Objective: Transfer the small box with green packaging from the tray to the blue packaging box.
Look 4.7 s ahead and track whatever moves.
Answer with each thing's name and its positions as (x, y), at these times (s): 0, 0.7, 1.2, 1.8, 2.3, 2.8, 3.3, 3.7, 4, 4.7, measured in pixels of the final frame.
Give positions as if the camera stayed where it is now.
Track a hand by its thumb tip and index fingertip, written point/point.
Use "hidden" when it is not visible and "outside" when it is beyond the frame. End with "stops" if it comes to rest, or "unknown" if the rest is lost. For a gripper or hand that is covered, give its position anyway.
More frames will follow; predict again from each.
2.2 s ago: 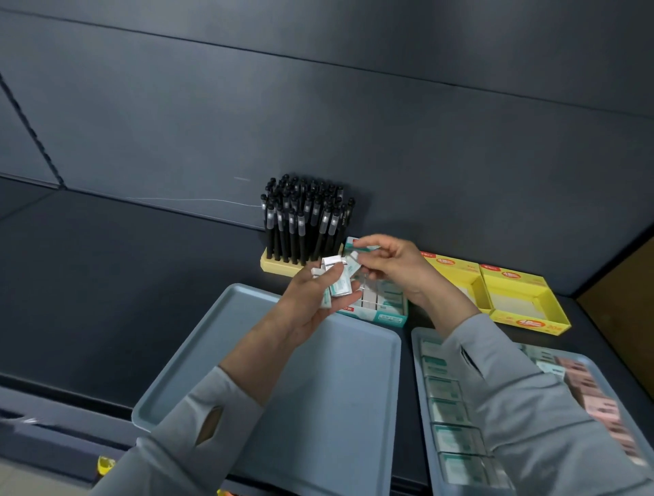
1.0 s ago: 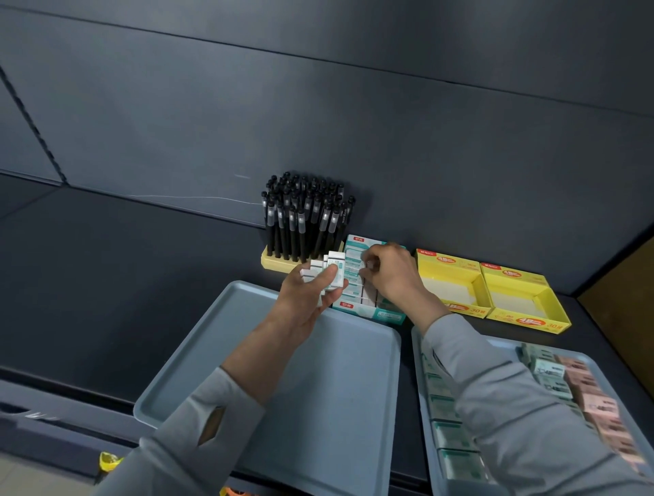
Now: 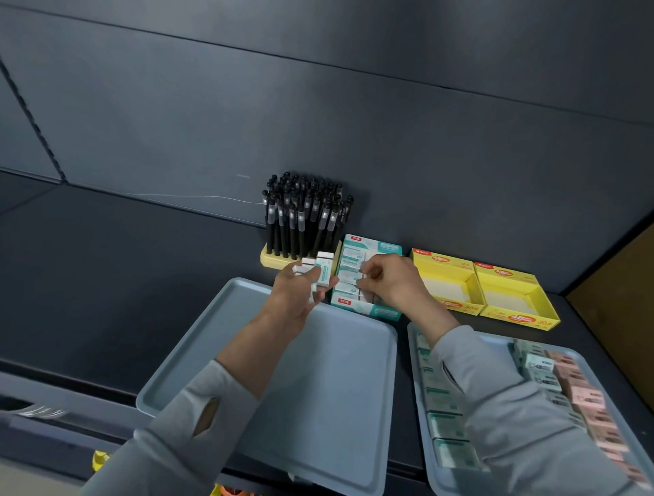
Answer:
small green-and-white box: hidden (347, 275) (358, 287) hidden hidden hidden hidden hidden hidden hidden
small green-and-white box: hidden hidden hidden (337, 280) (351, 292) hidden hidden hidden hidden hidden
small green-and-white box: hidden hidden hidden (309, 275) (316, 283) (328, 287) (409, 264) (387, 264) (381, 263) hidden
left hand: (318, 270)/(321, 265) (334, 270)/(331, 271) (315, 273)/(312, 266) (340, 275)/(332, 269) (313, 288)/(312, 265) (325, 276)/(326, 267) (358, 273)/(363, 257) (357, 290)/(356, 282) (355, 298)/(356, 283) (412, 312)/(414, 287)
right hand: (361, 283)/(364, 272) (360, 268)/(352, 258) (358, 293)/(360, 279) (344, 271)/(339, 262) (362, 292)/(359, 286) (351, 274)/(352, 280) (414, 261)/(415, 260) (383, 272)/(384, 263) (387, 265)/(384, 259) (474, 337)/(457, 321)

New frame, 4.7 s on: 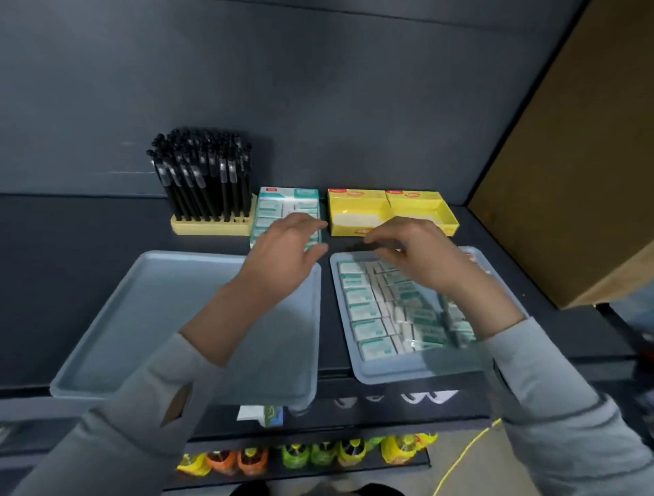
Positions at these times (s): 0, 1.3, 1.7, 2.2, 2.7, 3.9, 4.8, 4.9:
handful of small green-and-white boxes: (368, 322) (376, 320) (377, 311) (356, 289) (342, 283) (314, 243) (243, 218) (241, 219)
small green-and-white box: hidden hidden hidden hidden hidden hidden (305, 195) (306, 213)
left hand: (323, 241)/(323, 218) (384, 359)/(349, 321) (386, 323)/(370, 288) (370, 294)/(349, 272) (359, 282)/(336, 272) (337, 227)/(321, 222) (250, 212)/(253, 206) (248, 214)/(250, 207)
right hand: (380, 250)/(365, 240) (419, 346)/(397, 290) (416, 341)/(389, 284) (405, 352)/(393, 299) (393, 332)/(386, 274) (340, 243)/(329, 237) (309, 196)/(306, 186) (312, 216)/(305, 206)

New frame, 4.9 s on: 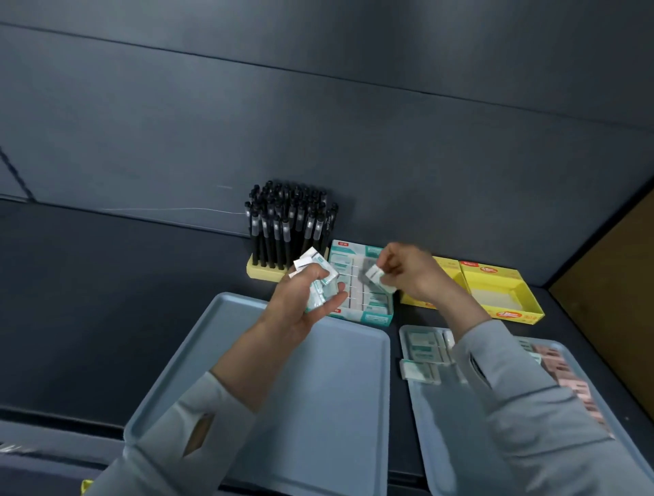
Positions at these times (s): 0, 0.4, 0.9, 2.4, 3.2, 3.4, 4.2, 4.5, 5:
handful of small green-and-white boxes: (318, 277) (318, 282) (328, 286) (319, 285) (318, 281) (317, 279) (316, 282) (307, 281) (310, 282)
small green-and-white box: (380, 278) (366, 275) hidden hidden hidden hidden hidden hidden hidden
small green-and-white box: hidden hidden hidden (341, 281) (368, 295) (367, 295) hidden hidden hidden
small green-and-white box: hidden hidden hidden hidden hidden hidden (365, 261) (368, 287) hidden
left hand: (328, 276)/(328, 266) (328, 284)/(334, 275) (340, 291)/(343, 275) (340, 289)/(334, 275) (336, 280)/(331, 274) (336, 284)/(334, 276) (339, 281)/(337, 275) (326, 283)/(328, 279) (338, 284)/(331, 278)
right hand: (386, 281)/(381, 272) (378, 278)/(364, 277) (337, 257)/(334, 266) (353, 261)/(348, 269) (374, 299)/(367, 287) (372, 302)/(364, 289) (371, 260)/(366, 268) (374, 299)/(372, 298) (358, 286)/(354, 278)

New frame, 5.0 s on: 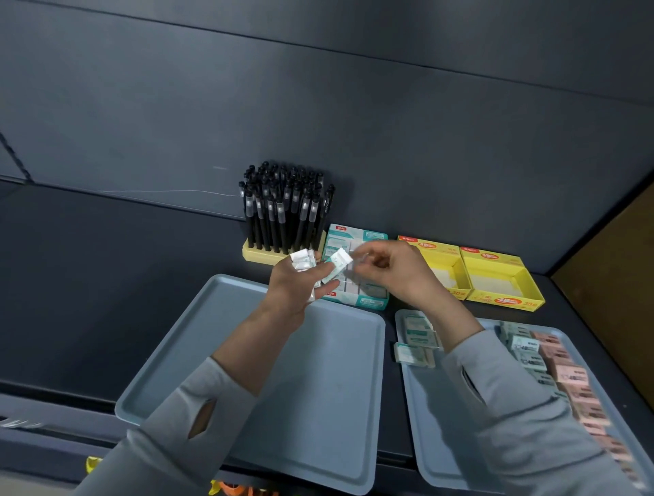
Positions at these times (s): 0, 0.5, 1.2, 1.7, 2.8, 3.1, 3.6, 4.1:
small green-and-white box: (336, 264) (357, 254) (342, 241) hidden hidden hidden hidden hidden
small green-and-white box: hidden hidden hidden hidden hidden (308, 274) (327, 288) (352, 266)
left hand: (333, 266)/(326, 260) (321, 263)/(318, 255) (316, 260)/(313, 255) (307, 258)/(314, 255) (305, 277)/(313, 255) (319, 281)/(319, 260) (334, 281)/(317, 262) (322, 283)/(322, 267)
right hand: (353, 270)/(349, 261) (357, 261)/(356, 250) (346, 236)/(339, 235) (364, 246)/(358, 245) (360, 247)/(353, 242) (343, 269)/(342, 257) (317, 262)/(318, 264) (365, 257)/(359, 251)

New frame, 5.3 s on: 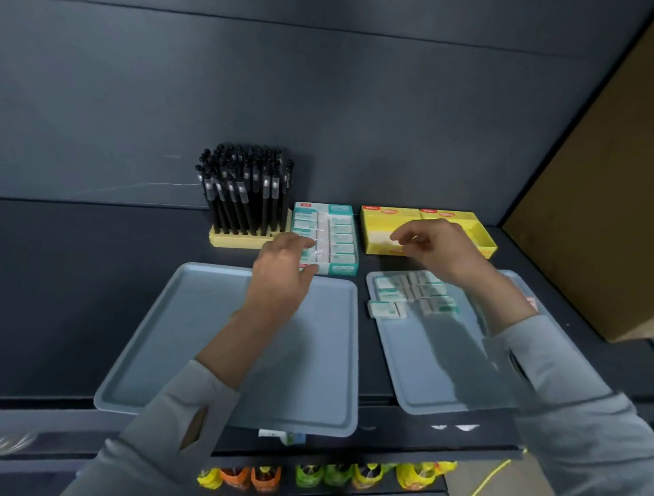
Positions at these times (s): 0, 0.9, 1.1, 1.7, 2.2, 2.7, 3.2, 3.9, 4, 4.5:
cluster of small green-and-white boxes: (411, 294) (424, 301) (425, 306) (424, 289) (360, 269) (314, 254) (271, 243) (267, 247) (265, 248) (279, 244)
small green-and-white box: hidden hidden hidden hidden hidden (339, 217) (335, 235) hidden hidden hidden
left hand: (313, 266)/(310, 243) (421, 318)/(394, 279) (421, 318)/(391, 279) (411, 308)/(400, 273) (359, 250)/(363, 247) (317, 238)/(317, 240) (275, 229)/(265, 220) (268, 231)/(260, 228) (267, 232)/(259, 229) (290, 231)/(278, 228)
right hand: (411, 246)/(393, 243) (428, 325)/(425, 278) (430, 328)/(432, 295) (427, 302)/(437, 290) (367, 261)/(358, 252) (336, 231)/(341, 221) (336, 226)/(321, 217) (313, 255)/(315, 250) (310, 253)/(310, 248) (296, 235)/(294, 236)

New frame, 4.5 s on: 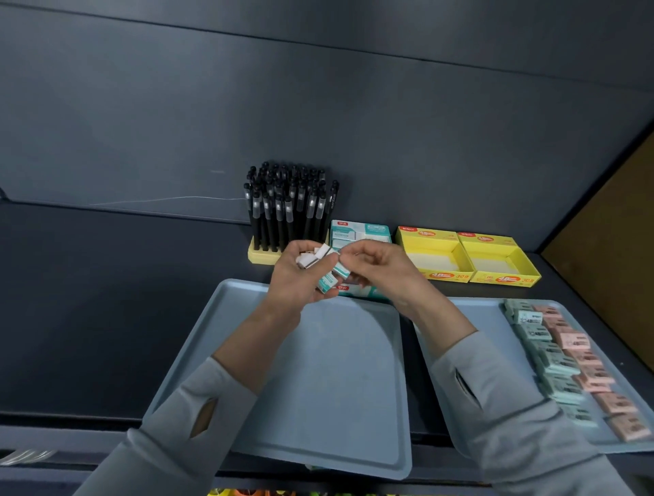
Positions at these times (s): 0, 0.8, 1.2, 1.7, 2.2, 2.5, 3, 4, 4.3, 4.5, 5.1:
cluster of small green-and-white boxes: (325, 267) (340, 258) (342, 255) (341, 250) (337, 252) (342, 251) (332, 247) (334, 252) hidden hidden hidden
small green-and-white box: (342, 268) (384, 236) (378, 235) hidden hidden hidden hidden hidden hidden hidden hidden
small green-and-white box: hidden hidden hidden (365, 242) (380, 249) hidden hidden hidden hidden hidden hidden
small green-and-white box: hidden hidden hidden hidden hidden hidden hidden hidden (357, 251) (391, 245) (380, 270)
small green-and-white box: hidden hidden hidden hidden hidden hidden hidden hidden (326, 253) (315, 246) (337, 264)
left hand: (336, 254)/(323, 250) (350, 255)/(342, 239) (353, 250)/(343, 239) (362, 252)/(347, 237) (350, 252)/(333, 242) (356, 254)/(341, 245) (346, 253)/(348, 247) (340, 249)/(337, 244) (352, 248)/(345, 243) (327, 249)/(329, 237) (346, 257)/(342, 246)
right hand: (342, 258)/(339, 258) (381, 244)/(377, 231) (382, 240)/(379, 232) (368, 239)/(366, 235) (382, 255)/(375, 241) (376, 235)/(370, 240) (375, 257)/(370, 250) (385, 262)/(371, 256) (360, 245)/(358, 241) (387, 235)/(375, 231) (382, 273)/(375, 257)

